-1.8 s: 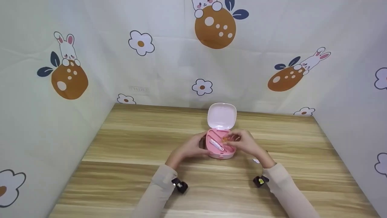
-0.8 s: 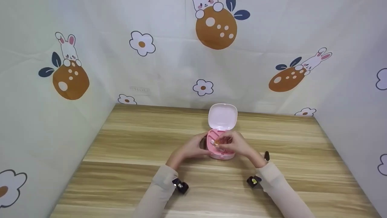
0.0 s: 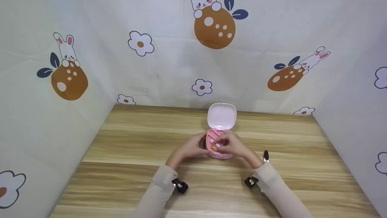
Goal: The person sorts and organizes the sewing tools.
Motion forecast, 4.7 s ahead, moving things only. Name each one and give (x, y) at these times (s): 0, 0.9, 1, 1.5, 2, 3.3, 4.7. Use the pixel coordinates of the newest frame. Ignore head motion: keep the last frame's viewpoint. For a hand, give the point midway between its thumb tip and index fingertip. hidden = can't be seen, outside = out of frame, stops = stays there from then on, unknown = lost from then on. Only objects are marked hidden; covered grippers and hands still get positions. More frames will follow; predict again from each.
right hand: (212, 149) (213, 148) (214, 148) (219, 147) (225, 147) (245, 150) (263, 158)

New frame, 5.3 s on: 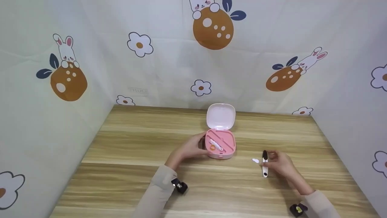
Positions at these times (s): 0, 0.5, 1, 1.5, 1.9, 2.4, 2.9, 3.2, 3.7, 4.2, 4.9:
black and white thread snips: (265, 163) (269, 163) (269, 163) (270, 162) (269, 160) (266, 155) (262, 151) (259, 149) (252, 146) (246, 144) (238, 142)
right hand: (262, 160) (263, 160) (262, 158) (262, 159) (261, 156) (259, 152) (255, 148) (252, 145) (245, 142) (239, 140) (232, 138)

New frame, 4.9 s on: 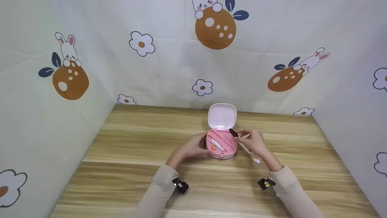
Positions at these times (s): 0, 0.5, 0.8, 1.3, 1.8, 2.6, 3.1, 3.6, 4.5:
black and white thread snips: (240, 142) (235, 141) (232, 140) (227, 140) (224, 141) stops
right hand: (233, 138) (228, 138) (225, 137) (221, 137) (218, 138) (215, 139) (215, 139) (217, 138) (229, 140)

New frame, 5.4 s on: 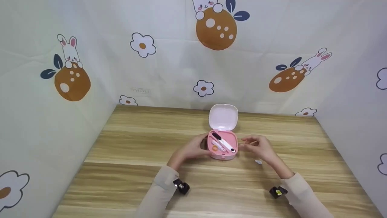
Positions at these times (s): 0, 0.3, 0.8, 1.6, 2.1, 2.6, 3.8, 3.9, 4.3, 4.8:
small white needle threader: (258, 162) (258, 162) (258, 162) (258, 162) (258, 162) (258, 161) (257, 161) (257, 160) (257, 159) (254, 154)
right hand: (240, 145) (243, 146) (247, 149) (256, 157) (256, 162) (257, 163) (256, 164) (256, 163) (256, 162) (253, 158)

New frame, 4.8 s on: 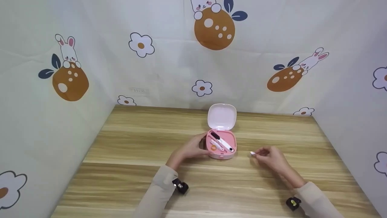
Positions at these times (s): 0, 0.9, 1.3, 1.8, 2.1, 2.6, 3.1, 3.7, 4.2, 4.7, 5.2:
small white needle threader: (253, 153) (247, 145) (243, 143) (239, 140) (237, 139) (233, 138) (230, 138) stops
right hand: (252, 157) (248, 149) (243, 146) (240, 143) (237, 143) (233, 141) (230, 140) (229, 141) (229, 141) (234, 134) (234, 121)

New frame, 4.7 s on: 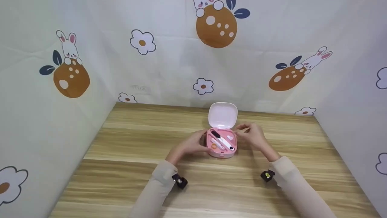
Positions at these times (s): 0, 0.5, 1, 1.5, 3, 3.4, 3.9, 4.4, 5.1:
pink sewing box's hinged lid: (223, 116) (223, 116) (223, 116) (223, 116) (224, 117) (224, 120) (225, 122) (224, 126) (224, 131)
left hand: (210, 141) (208, 126) (210, 116) (214, 113) (215, 117) (216, 119) (216, 123) (216, 127) (214, 135)
right hand: (234, 133) (235, 120) (234, 112) (232, 110) (232, 117) (232, 120) (232, 124) (231, 128) (229, 135)

